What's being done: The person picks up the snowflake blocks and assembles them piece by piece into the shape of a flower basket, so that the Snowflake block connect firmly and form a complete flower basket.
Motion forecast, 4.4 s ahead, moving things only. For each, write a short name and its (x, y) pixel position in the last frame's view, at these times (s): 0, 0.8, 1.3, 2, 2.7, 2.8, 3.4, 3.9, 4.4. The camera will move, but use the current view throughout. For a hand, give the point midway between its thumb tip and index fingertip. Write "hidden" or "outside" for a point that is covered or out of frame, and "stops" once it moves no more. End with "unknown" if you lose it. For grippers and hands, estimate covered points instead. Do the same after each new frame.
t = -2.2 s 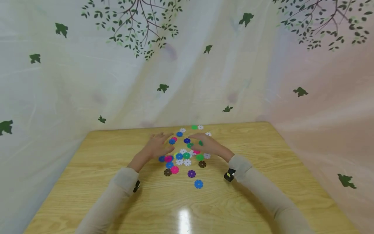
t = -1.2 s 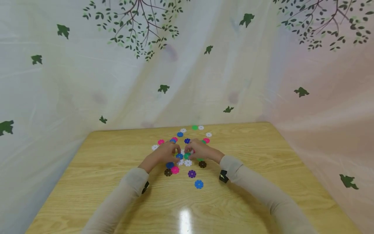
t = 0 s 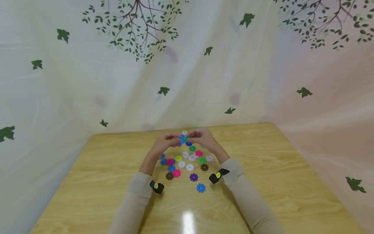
blue snowflake block: (182, 140) (183, 137) (185, 136) (181, 135) (178, 137) (176, 136) (174, 136) (174, 134) (179, 135)
white snowflake block: (190, 167) (190, 167) (190, 167) (190, 167) (190, 167) (190, 167) (189, 167) (190, 152) (185, 134)
left hand: (181, 138) (182, 136) (185, 136) (180, 132) (178, 134) (177, 134) (174, 134) (174, 133) (178, 133)
right hand: (187, 138) (189, 134) (191, 132) (186, 135) (190, 152) (189, 156) (190, 167) (190, 151) (187, 132)

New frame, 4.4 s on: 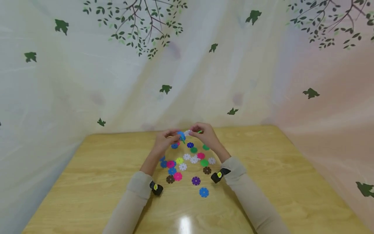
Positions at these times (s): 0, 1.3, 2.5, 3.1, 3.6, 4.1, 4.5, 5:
white snowflake block: (188, 133) (183, 134) (180, 139) (180, 139) (181, 139) (183, 138) stops
pink snowflake block: (201, 155) (201, 155) (200, 154) (193, 141) (183, 135) (186, 133) stops
right hand: (189, 132) (186, 135) (200, 155) (193, 141) (185, 134) (187, 134) stops

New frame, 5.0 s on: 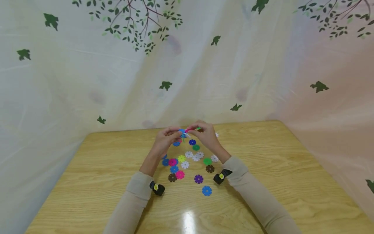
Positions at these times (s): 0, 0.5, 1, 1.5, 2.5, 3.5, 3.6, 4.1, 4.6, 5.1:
blue snowflake block: (182, 133) (182, 132) (183, 133) (182, 131) (183, 133) (174, 128) (174, 128) (176, 130) stops
white snowflake block: (186, 135) (186, 133) (186, 135) (186, 134) (187, 135) (173, 135) (173, 135) (172, 136) stops
pink snowflake block: (188, 130) (189, 130) (189, 130) (189, 130) (189, 131) (177, 134) (177, 134) (176, 136) stops
light green snowflake block: (207, 161) (207, 161) (207, 161) (207, 161) (207, 161) (207, 161) (207, 161) (206, 161) (206, 157) (189, 133)
left hand: (182, 131) (182, 130) (183, 131) (182, 130) (184, 131) (175, 127) (175, 128) (177, 129) stops
right hand: (188, 130) (188, 129) (189, 130) (190, 129) (189, 130) (191, 144) (196, 150) (206, 162) (205, 157) (189, 131)

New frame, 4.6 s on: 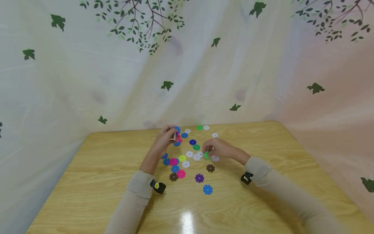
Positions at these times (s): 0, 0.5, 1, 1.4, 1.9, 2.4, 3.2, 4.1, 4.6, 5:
dark green snowflake block: hidden hidden (174, 138) (175, 138) (175, 137) (174, 138) hidden (167, 128) stops
light green snowflake block: (207, 155) (191, 132) (187, 131) (186, 131) (184, 131) (184, 131) (185, 130) (180, 132) stops
blue snowflake block: (208, 190) (208, 190) (208, 190) (208, 190) (208, 190) (208, 190) (208, 190) (208, 190) (205, 187) (199, 167)
right hand: (206, 155) (191, 130) (188, 131) (188, 130) (187, 131) (186, 132) (187, 131) (198, 167) (204, 188) (198, 169)

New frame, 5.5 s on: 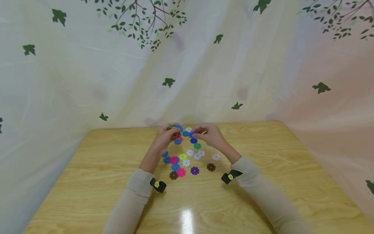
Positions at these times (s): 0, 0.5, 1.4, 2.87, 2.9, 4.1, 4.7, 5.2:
blue snowflake block: (191, 135) (186, 131) (185, 132) stops
right hand: (192, 135) (188, 128) (189, 130) (186, 132) (186, 132) (210, 156) (216, 159) (216, 162)

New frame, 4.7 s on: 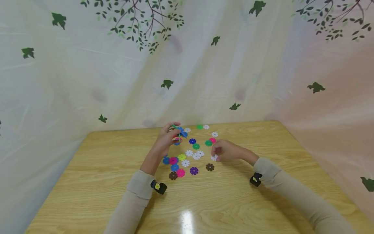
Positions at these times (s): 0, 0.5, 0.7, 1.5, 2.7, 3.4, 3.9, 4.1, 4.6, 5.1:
blue snowflake block: (180, 130) (180, 130) (180, 130) (180, 130) (180, 129) (179, 127) (176, 126) (176, 125) (174, 125) (177, 130)
dark green snowflake block: (174, 127) (174, 126) (174, 126) (174, 127) (176, 126) (176, 123) (175, 121) (174, 120) (173, 119) (178, 124)
pink snowflake block: hidden hidden hidden hidden (177, 138) (170, 132) (165, 128) (163, 127) (162, 125) (166, 128)
light green snowflake block: (179, 136) (179, 137) (179, 136) (179, 136) (180, 137) (175, 135) (172, 134) (170, 134) hidden hidden
blue snowflake block: (183, 134) (183, 134) (183, 134) (183, 134) (183, 133) (179, 133) (176, 133) (174, 132) (172, 132) (174, 136)
white snowflake block: (215, 157) (214, 159) (214, 158) (196, 135) (186, 130) (182, 129) (180, 131) (178, 130) (175, 130) (178, 136)
left hand: (181, 127) (181, 127) (181, 127) (182, 128) (183, 126) (179, 122) (177, 122) (176, 121) (174, 122) (179, 126)
right hand: (215, 158) (214, 161) (213, 160) (195, 134) (188, 131) (185, 131) (183, 137) (189, 143) (197, 152) (200, 154)

